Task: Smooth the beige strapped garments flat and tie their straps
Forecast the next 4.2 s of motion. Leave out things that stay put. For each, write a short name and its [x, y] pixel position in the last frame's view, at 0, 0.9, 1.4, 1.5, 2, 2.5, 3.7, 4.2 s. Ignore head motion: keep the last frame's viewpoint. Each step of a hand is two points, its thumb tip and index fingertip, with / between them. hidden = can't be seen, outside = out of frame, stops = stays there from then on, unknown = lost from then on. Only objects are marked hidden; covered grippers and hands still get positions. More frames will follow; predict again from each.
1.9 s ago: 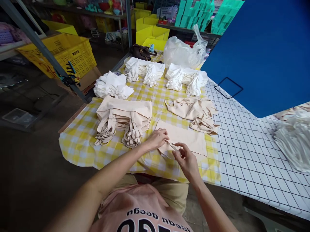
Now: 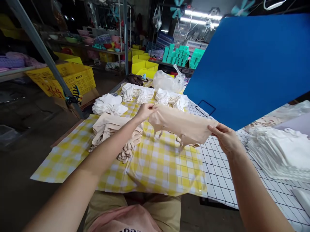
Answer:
beige strapped camisole: [182, 126] [164, 167] [133, 138] [119, 137] [117, 122] [123, 123] stops
beige strapped camisole: [173, 123] [173, 123] [173, 123] [173, 123] [173, 123] [173, 123] [156, 152] [161, 152]
left hand: [159, 109]/[159, 110] [138, 171]/[143, 174] [92, 131]/[99, 132] [76, 127]/[84, 128] [102, 111]/[102, 116] unknown
right hand: [208, 125]/[209, 126] [191, 182]/[190, 183] [173, 146]/[170, 147] [160, 142]/[158, 147] [140, 117]/[143, 121] [143, 119]/[143, 121] [166, 140]/[167, 140] [168, 132]/[169, 135]

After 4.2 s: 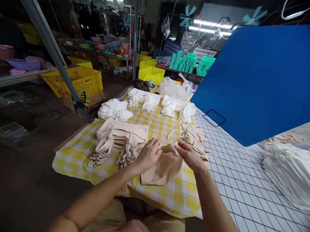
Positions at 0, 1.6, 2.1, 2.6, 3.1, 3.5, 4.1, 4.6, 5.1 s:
beige strapped camisole: [165, 165] [237, 220] [171, 174] [171, 168] [171, 165] [172, 166] [172, 166] [177, 167] [169, 165]
left hand: [159, 151]/[163, 140] [185, 193]/[172, 190] [153, 157]/[151, 160] [152, 152]/[159, 142] [159, 156]/[159, 142] [158, 167]/[159, 154] [158, 159]/[159, 150] [164, 168]/[164, 153] [194, 201]/[194, 181]

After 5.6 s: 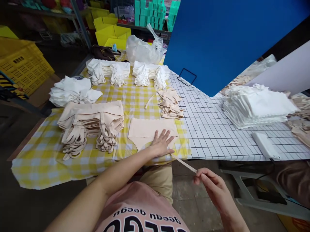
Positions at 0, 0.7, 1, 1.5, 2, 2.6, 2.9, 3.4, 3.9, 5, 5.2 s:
left hand: [175, 151]/[173, 137] [177, 144]/[179, 146] [174, 146]/[174, 148] [166, 143]/[164, 146] [163, 135]/[162, 136] [164, 132]/[162, 134] [166, 132]/[161, 132] [165, 133]/[161, 130] [163, 129]/[165, 132] [142, 149]/[144, 138] [143, 152]/[144, 137]
right hand: [201, 175]/[196, 176] [180, 146]/[180, 152] [174, 146]/[176, 153] [167, 143]/[165, 146] [169, 133]/[169, 136] [164, 130]/[163, 132] [163, 130]/[162, 131] [162, 129]/[160, 132] [166, 130]/[164, 134] [132, 167]/[132, 166] [138, 169]/[139, 180]

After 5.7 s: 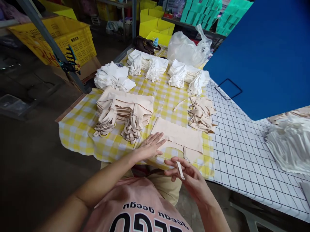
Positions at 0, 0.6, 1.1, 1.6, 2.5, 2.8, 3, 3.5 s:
left hand: [161, 153]/[166, 140] [162, 150]/[167, 140] [166, 146]/[166, 150] [163, 144]/[162, 149] [168, 136]/[166, 136] stops
right hand: [179, 170]/[170, 159] [183, 142]/[178, 149] [165, 148]/[166, 156] [167, 148]/[164, 151] [172, 134]/[170, 136] [169, 132]/[168, 135] stops

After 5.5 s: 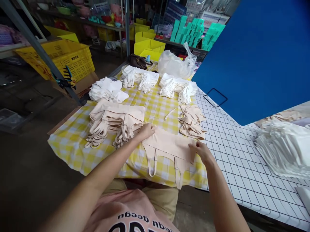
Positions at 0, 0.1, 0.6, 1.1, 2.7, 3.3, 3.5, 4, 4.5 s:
beige strapped camisole: [170, 144] [172, 140] [169, 153] [167, 156] [125, 121] [120, 113] stops
left hand: [152, 131]/[152, 131] [156, 126]/[154, 127] [143, 147]/[145, 152] [138, 155]/[146, 156] [74, 80]/[92, 86] [102, 102]/[102, 106] [103, 102]/[102, 106] [103, 101]/[99, 105] [133, 113]/[134, 110]
right hand: [189, 143]/[191, 145] [194, 140]/[195, 142] [195, 168]/[192, 168] [192, 176]/[187, 172] [191, 111]/[187, 125] [139, 106]/[144, 114] [141, 106]/[145, 113] [146, 109]/[146, 111] [194, 121]/[193, 122]

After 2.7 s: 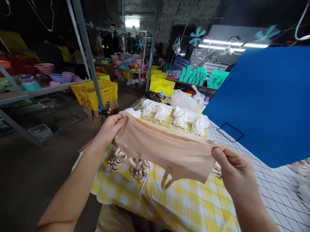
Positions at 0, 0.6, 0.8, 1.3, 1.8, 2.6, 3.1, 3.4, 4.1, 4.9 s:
beige strapped camisole: [165, 151] [140, 139] stops
beige strapped camisole: [209, 155] [209, 155] [209, 155] [209, 155] [207, 155] [212, 179] [187, 186] [185, 187] [199, 183] [191, 184]
left hand: [129, 118]/[133, 119] [126, 127]/[124, 131] [126, 127]/[124, 131] [126, 127]/[122, 129] [154, 141]/[154, 138] [200, 172]/[200, 175] [169, 180]/[172, 181] [176, 179]/[179, 178] [177, 159]/[174, 160] [205, 176]/[194, 175]
right hand: [214, 149]/[211, 160] [158, 134]/[161, 142] [159, 134]/[162, 141] [163, 137]/[162, 140] [212, 155]/[210, 156] [229, 155]/[227, 167] [216, 201]/[214, 203] [200, 190]/[194, 186] [224, 195]/[228, 207] [202, 169]/[203, 176]

